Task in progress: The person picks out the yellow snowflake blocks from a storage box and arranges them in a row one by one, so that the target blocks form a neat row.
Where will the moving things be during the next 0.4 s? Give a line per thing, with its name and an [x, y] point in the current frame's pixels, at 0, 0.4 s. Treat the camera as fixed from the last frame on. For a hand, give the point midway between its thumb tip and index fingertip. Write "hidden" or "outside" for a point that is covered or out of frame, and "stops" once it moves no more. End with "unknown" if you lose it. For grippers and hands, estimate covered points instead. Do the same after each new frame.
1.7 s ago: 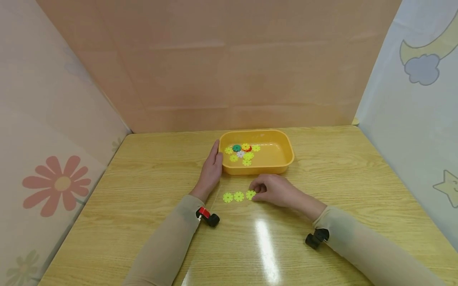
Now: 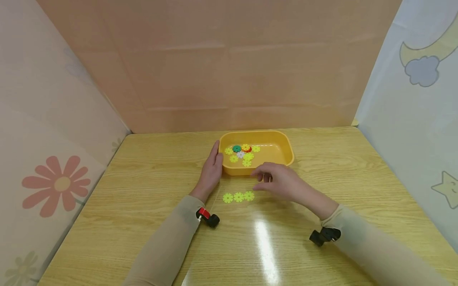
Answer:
right hand: [257, 185] [263, 161]

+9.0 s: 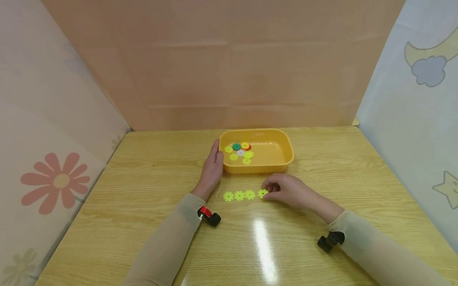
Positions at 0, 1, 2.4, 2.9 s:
right hand: [267, 196] [267, 196] [260, 152] [256, 149]

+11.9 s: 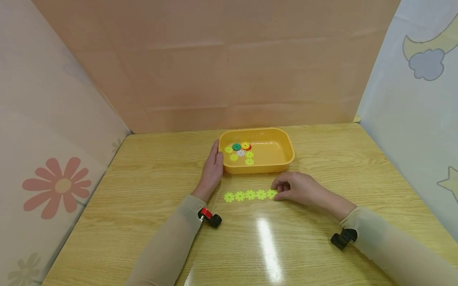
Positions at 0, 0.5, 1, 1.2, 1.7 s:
right hand: [278, 197] [278, 193] [272, 168] [265, 159] [258, 152]

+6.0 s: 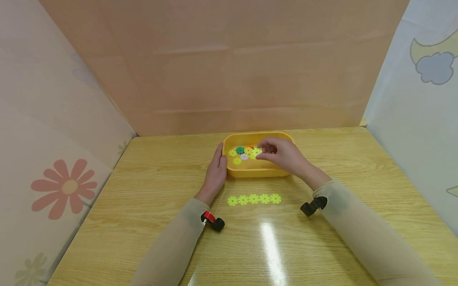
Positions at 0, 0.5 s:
yellow snowflake block: [257, 153] [264, 159]
right hand: [261, 154] [270, 162]

